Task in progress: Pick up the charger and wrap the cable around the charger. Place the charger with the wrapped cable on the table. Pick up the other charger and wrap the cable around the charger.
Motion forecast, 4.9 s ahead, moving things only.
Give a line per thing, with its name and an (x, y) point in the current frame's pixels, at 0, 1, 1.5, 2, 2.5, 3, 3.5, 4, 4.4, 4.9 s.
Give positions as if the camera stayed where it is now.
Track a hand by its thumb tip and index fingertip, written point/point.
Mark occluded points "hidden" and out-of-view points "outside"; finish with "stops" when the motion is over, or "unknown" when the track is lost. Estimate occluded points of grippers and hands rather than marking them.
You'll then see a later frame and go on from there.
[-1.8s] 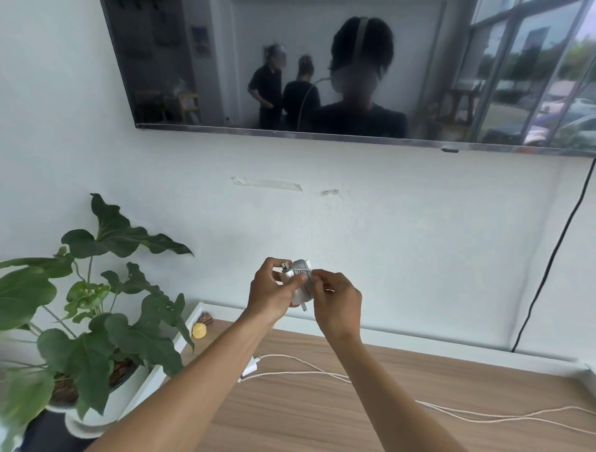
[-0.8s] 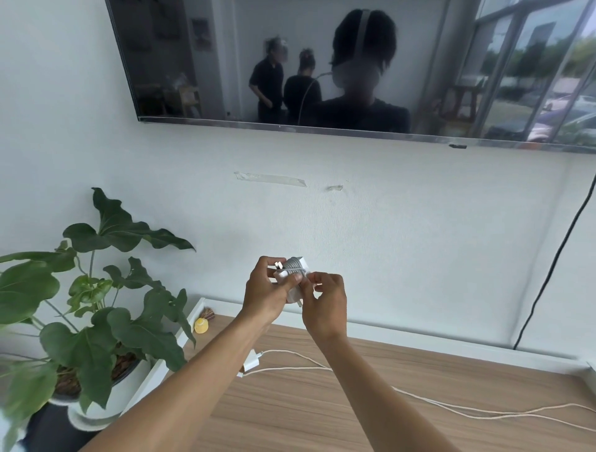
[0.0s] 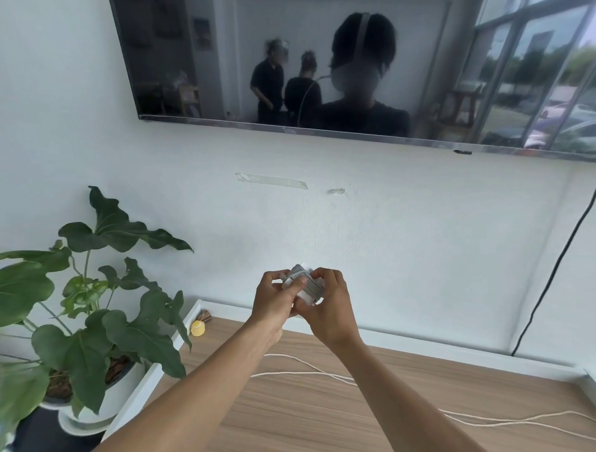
white charger with neatly coiled cable: (304, 285) (283, 316) (257, 358) (246, 422) (252, 439) (250, 445) (250, 445) (250, 445) (250, 445) hidden
small white charger with long cable: (247, 366) (247, 366) (247, 366) (247, 366) (247, 366) (247, 366) (247, 365) (268, 350) (362, 332) (444, 312)
left hand: (306, 278)/(292, 274) (272, 337)/(266, 307) (250, 378)/(250, 339) (237, 438)/(238, 395) (242, 451)/(240, 410) (244, 392)/(239, 378) (249, 378)/(240, 354) (271, 357)/(265, 343) (362, 346)/(370, 322) (463, 313)/(464, 310)
right hand: (296, 298)/(310, 276) (277, 331)/(284, 304) (250, 375)/(252, 346) (252, 432)/(256, 394) (256, 446)/(259, 414) (271, 396)/(267, 392) (288, 377)/(281, 376) (327, 386)/(322, 377) (384, 352)/(380, 342) (470, 360)/(462, 372)

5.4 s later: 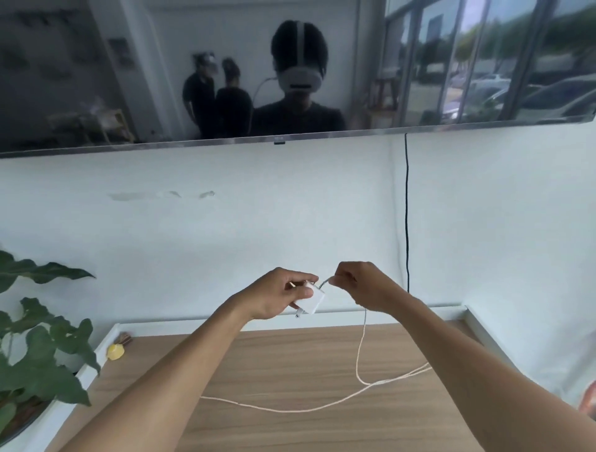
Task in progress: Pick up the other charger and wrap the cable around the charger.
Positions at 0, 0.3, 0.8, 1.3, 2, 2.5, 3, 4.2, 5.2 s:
small white charger with long cable: (310, 297) (311, 286) (320, 261) (344, 278) (327, 267) (331, 250) (349, 267) (333, 261) (333, 277)
left hand: (308, 289)/(317, 279) (312, 276)/(318, 274) (317, 251)/(323, 259) (341, 267)/(349, 263) (331, 254)/(326, 263) (324, 241)/(328, 251) (346, 257)/(350, 255) (328, 253)/(333, 246) (324, 272)/(332, 267)
right hand: (331, 278)/(343, 288) (332, 262)/(329, 273) (342, 286)/(328, 277) (352, 278)/(354, 292) (342, 251)/(335, 263) (337, 283)/(327, 280) (354, 277)/(355, 289) (342, 247)/(333, 249) (348, 250)/(341, 258)

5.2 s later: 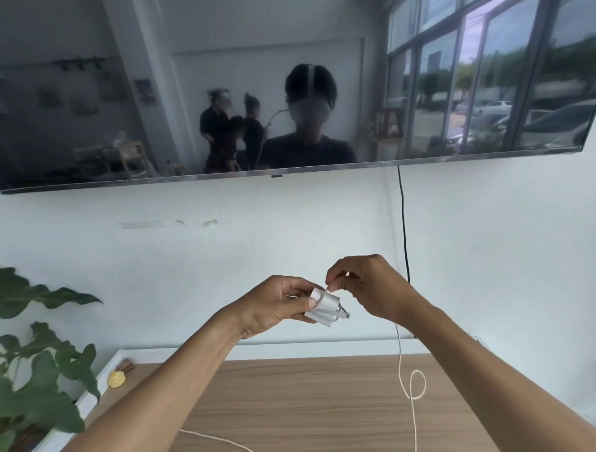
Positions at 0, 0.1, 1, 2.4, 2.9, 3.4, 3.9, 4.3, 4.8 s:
small white charger with long cable: (323, 307) (322, 307) (317, 289) (327, 290) (312, 285) (316, 288) (333, 304) (328, 294) (318, 256)
left hand: (315, 301)/(323, 296) (313, 302)/(320, 295) (307, 286)/(310, 280) (315, 286)/(324, 282) (300, 282)/(303, 283) (313, 290)/(307, 283) (323, 301)/(325, 294) (316, 290)/(327, 290) (302, 256)/(310, 254)
right hand: (338, 279)/(331, 287) (329, 280)/(323, 287) (316, 305)/(314, 322) (333, 294)/(325, 295) (314, 309)/(325, 328) (322, 292)/(332, 306) (339, 270)/(331, 282) (345, 295)/(330, 301) (335, 282)/(323, 286)

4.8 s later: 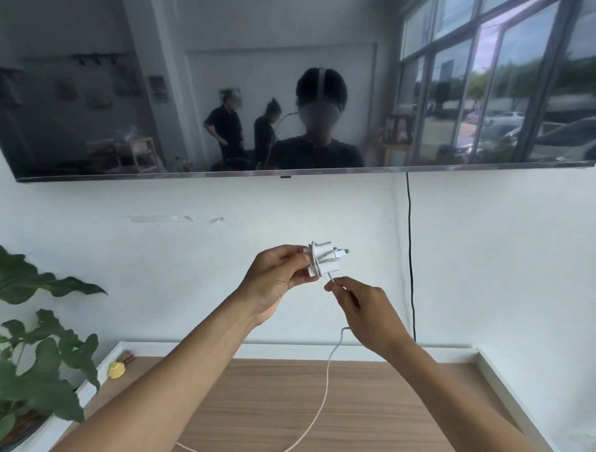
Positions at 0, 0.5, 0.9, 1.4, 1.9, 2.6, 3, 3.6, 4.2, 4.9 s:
small white charger with long cable: (323, 259) (298, 190) (316, 200) (326, 228) (333, 280) (340, 290) (329, 289) (331, 291) (341, 314) (328, 288)
left hand: (307, 258)/(315, 256) (286, 188)/(291, 178) (303, 197)/(310, 186) (314, 227)/(321, 213) (330, 275)/(339, 263) (329, 285)/(346, 273) (316, 286)/(330, 276) (323, 285)/(337, 278) (333, 306)/(347, 288) (315, 285)/(331, 273)
right hand: (338, 285)/(327, 289) (356, 296)/(340, 302) (346, 300)/(348, 287) (341, 262)/(326, 264) (341, 259)/(335, 262) (352, 298)/(353, 317) (338, 317)/(351, 339) (342, 301)/(354, 314) (346, 287)/(349, 295) (339, 318)/(342, 336)

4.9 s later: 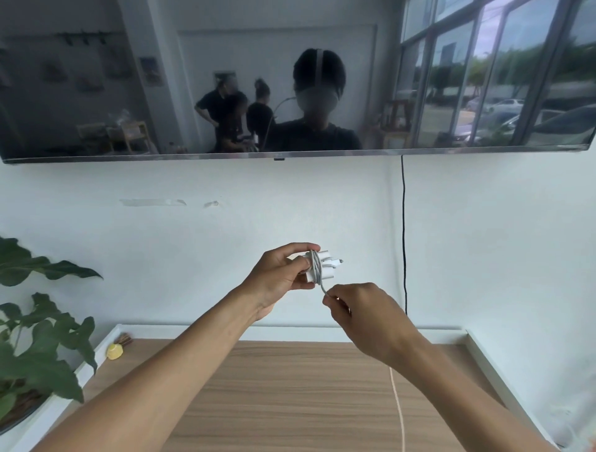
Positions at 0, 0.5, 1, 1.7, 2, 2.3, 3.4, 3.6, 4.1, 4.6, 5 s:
small white charger with long cable: (319, 267) (315, 283) (328, 278) (322, 286) (329, 294) (329, 292) (340, 296) (340, 293) (329, 289) (364, 331) (351, 293)
left hand: (307, 265)/(323, 253) (306, 276)/(327, 267) (316, 270)/(336, 253) (312, 279)/(331, 268) (318, 284)/(339, 274) (317, 288)/(341, 268) (329, 292)/(349, 266) (328, 290)/(353, 274) (317, 287)/(339, 274) (354, 319)/(362, 285) (337, 291)/(360, 273)
right hand: (330, 296)/(333, 313) (328, 279)/(323, 280) (344, 282)/(337, 300) (337, 273)/(333, 277) (346, 262)/(343, 272) (357, 295)/(347, 310) (352, 272)/(347, 285) (347, 303)/(363, 322) (350, 291)/(355, 301) (359, 270)/(357, 279) (369, 303)/(368, 315)

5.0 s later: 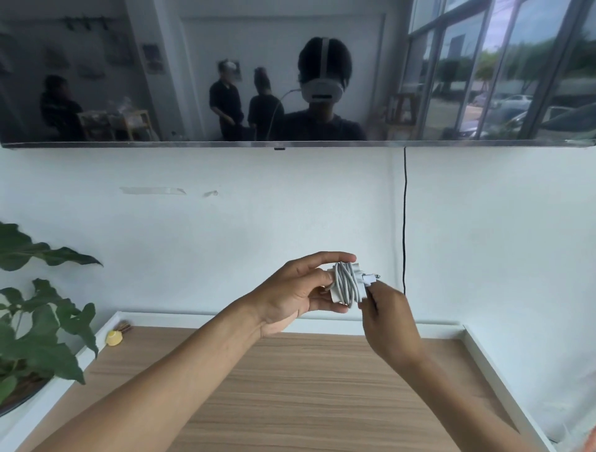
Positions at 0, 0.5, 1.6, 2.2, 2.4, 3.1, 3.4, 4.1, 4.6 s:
small white charger with long cable: (347, 284) (317, 276) (351, 314) (332, 281) (320, 275) (318, 271) (316, 273) (324, 278) (315, 279)
left hand: (334, 281)/(358, 265) (303, 274)/(322, 259) (338, 314)/(359, 281) (316, 283)/(330, 270) (310, 276)/(323, 270) (308, 275)/(320, 275) (307, 278)/(319, 281) (316, 280)/(324, 267) (308, 279)/(318, 272)
right hand: (366, 295)/(364, 307) (343, 300)/(347, 312) (345, 287)/(343, 297) (333, 304)/(329, 303) (336, 299)/(334, 291) (329, 302)/(332, 284) (332, 300)/(321, 293) (344, 293)/(343, 278) (338, 287)/(342, 277)

